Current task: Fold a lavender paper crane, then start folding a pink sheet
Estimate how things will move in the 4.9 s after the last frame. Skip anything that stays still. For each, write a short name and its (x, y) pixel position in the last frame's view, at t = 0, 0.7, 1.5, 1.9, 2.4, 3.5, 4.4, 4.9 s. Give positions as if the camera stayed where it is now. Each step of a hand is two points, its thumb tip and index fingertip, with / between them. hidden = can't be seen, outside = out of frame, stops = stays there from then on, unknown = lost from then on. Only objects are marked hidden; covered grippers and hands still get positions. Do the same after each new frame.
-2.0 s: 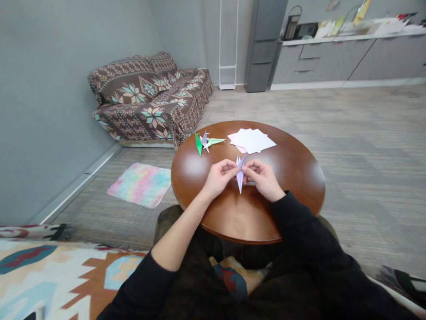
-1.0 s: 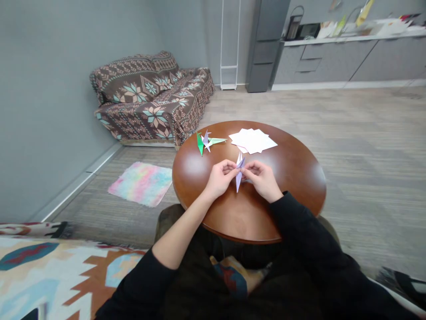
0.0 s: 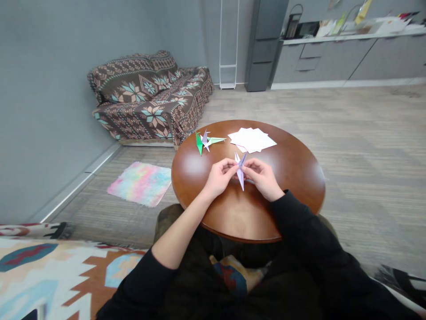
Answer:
lavender paper crane: (240, 172) (245, 161) (241, 166) (241, 169) (240, 172) (241, 181) (238, 177) (240, 176)
left hand: (243, 167)/(238, 168) (237, 162)/(234, 157) (242, 169)/(239, 167) (242, 169)/(238, 168) (241, 174)/(238, 169) (247, 176)/(245, 174) (243, 171)/(239, 161) (238, 162)/(237, 161)
right hand: (241, 167)/(243, 169) (245, 164)/(251, 158) (243, 167)/(242, 167) (240, 168)/(244, 166) (237, 172)/(243, 168) (244, 169)/(250, 162) (244, 170)/(249, 169) (246, 166)/(250, 163)

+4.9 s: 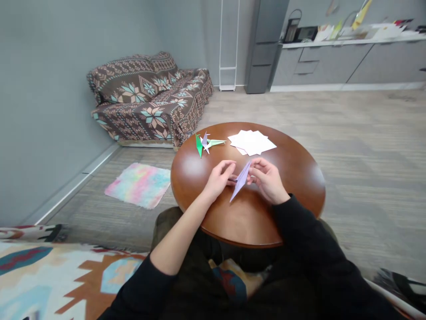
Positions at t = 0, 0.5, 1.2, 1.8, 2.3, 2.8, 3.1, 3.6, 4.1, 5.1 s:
lavender paper crane: (241, 180) (237, 186) (233, 188) (231, 182) (231, 176) (236, 171) (234, 171) (233, 173) (233, 170) (229, 168)
left hand: (238, 166)/(237, 164) (246, 177)/(245, 179) (245, 174)/(242, 178) (239, 169)/(237, 169) (238, 168)/(235, 168) (237, 168)/(236, 171) (236, 168)/(234, 171) (235, 169)/(234, 172) (235, 168)/(233, 171) (231, 165)/(229, 169)
right hand: (247, 169)/(250, 166) (245, 172)/(253, 165) (243, 174)/(247, 170) (242, 168)/(240, 170) (239, 165)/(239, 171) (235, 171)/(239, 176) (235, 171)/(237, 176) (233, 173)/(235, 180) (236, 170)/(239, 177) (233, 172)/(231, 175)

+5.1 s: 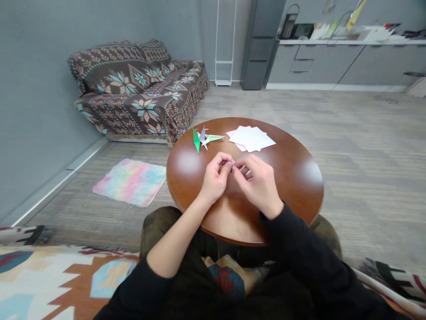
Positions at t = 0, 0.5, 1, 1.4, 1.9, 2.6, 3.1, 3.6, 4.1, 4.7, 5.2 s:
lavender paper crane: (232, 164) (231, 162) (236, 167) (229, 165) (232, 173) (238, 174) (241, 169) (244, 163) (241, 166) (223, 159) (223, 160)
left hand: (236, 161)/(233, 165) (235, 160)/(231, 164) (240, 163)/(237, 163) (229, 156)/(225, 155) (232, 160)/(224, 157) (242, 168)/(238, 166) (246, 170)/(239, 170) (248, 171)/(234, 162) (243, 165)/(243, 168) (232, 158)/(222, 161) (233, 159)/(222, 161)
right hand: (236, 168)/(235, 171) (234, 167)/(233, 172) (244, 161)/(243, 166) (243, 171)/(237, 165) (240, 177)/(232, 176) (244, 171)/(245, 172) (245, 168)/(246, 170) (245, 168)/(253, 167) (245, 170)/(244, 172) (238, 172)/(238, 179) (236, 171)/(236, 172)

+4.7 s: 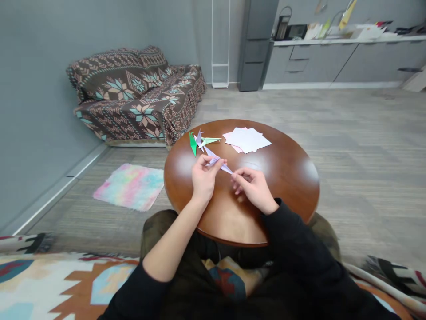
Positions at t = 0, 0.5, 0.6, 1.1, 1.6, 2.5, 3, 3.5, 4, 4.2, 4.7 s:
lavender paper crane: (217, 162) (217, 162) (219, 163) (217, 162) (218, 163) (240, 187) (231, 173) (232, 175) (232, 173) stops
left hand: (225, 160)/(216, 163) (226, 161)/(216, 163) (231, 164)/(219, 164) (226, 162)/(215, 158) (228, 163)/(218, 160) (249, 191)/(244, 188) (238, 174)/(236, 174) (237, 171)/(236, 174) (237, 169)/(238, 171) stops
right hand: (231, 174)/(233, 181) (230, 173)/(230, 174) (229, 174)/(230, 177) (235, 177)/(234, 181) (231, 175)/(233, 179) (244, 166)/(245, 170) (237, 170)/(237, 172) (237, 177)/(236, 173) (238, 175)/(237, 173) (238, 175)/(238, 172) (238, 175)/(235, 175)

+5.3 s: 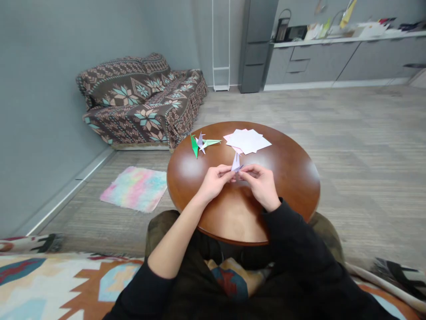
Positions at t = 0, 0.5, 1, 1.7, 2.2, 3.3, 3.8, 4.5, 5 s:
lavender paper crane: (236, 166) (236, 168) (236, 173) (193, 162) (193, 149) (191, 144) stops
stack of pastel paper sheets: (248, 140) (248, 140) (248, 140) (248, 140) (248, 140) (246, 139) (246, 138) (252, 137) (258, 137)
left hand: (240, 175)/(240, 173) (239, 174)/(234, 169) (235, 167)/(237, 169) (195, 160)/(194, 160) (192, 147)/(193, 147) (231, 152)/(235, 150) (236, 152)/(238, 153) (236, 154)/(238, 157) (239, 155)/(239, 159)
right hand: (238, 172)/(241, 173) (236, 175)/(243, 171) (241, 167)/(237, 170) (230, 177)/(229, 180) (241, 153)/(240, 148) (244, 148)/(246, 147) (244, 149)/(243, 144) (251, 146)/(250, 142) (254, 145)/(258, 142)

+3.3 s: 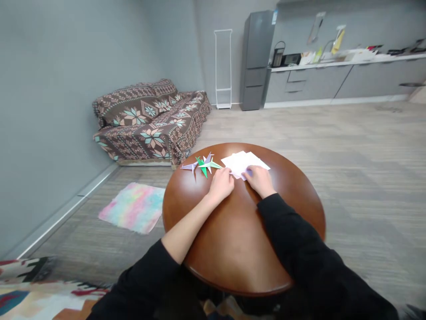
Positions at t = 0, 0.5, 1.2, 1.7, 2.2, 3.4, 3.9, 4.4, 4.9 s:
pink paper sheet: (234, 167) (234, 167) (235, 166) (234, 167) (235, 169) (235, 213) stops
stack of pastel paper sheets: (246, 163) (246, 161) (252, 160) (258, 160) (258, 159) (245, 167) (244, 165) stops
left hand: (230, 178)/(234, 175) (236, 177)/(238, 178) (236, 180)/(238, 182) (239, 180)/(238, 184) (241, 181)/(238, 181) (208, 213)/(216, 212) (233, 187)/(231, 184) (231, 179)/(235, 170) (228, 176)/(227, 177)
right hand: (244, 173)/(246, 171) (243, 174)/(243, 168) (251, 170)/(250, 165) (254, 170)/(258, 165) (254, 170)/(258, 164) (248, 172)/(250, 166) (259, 161)/(262, 158) (256, 160)/(257, 157) (247, 167)/(248, 162)

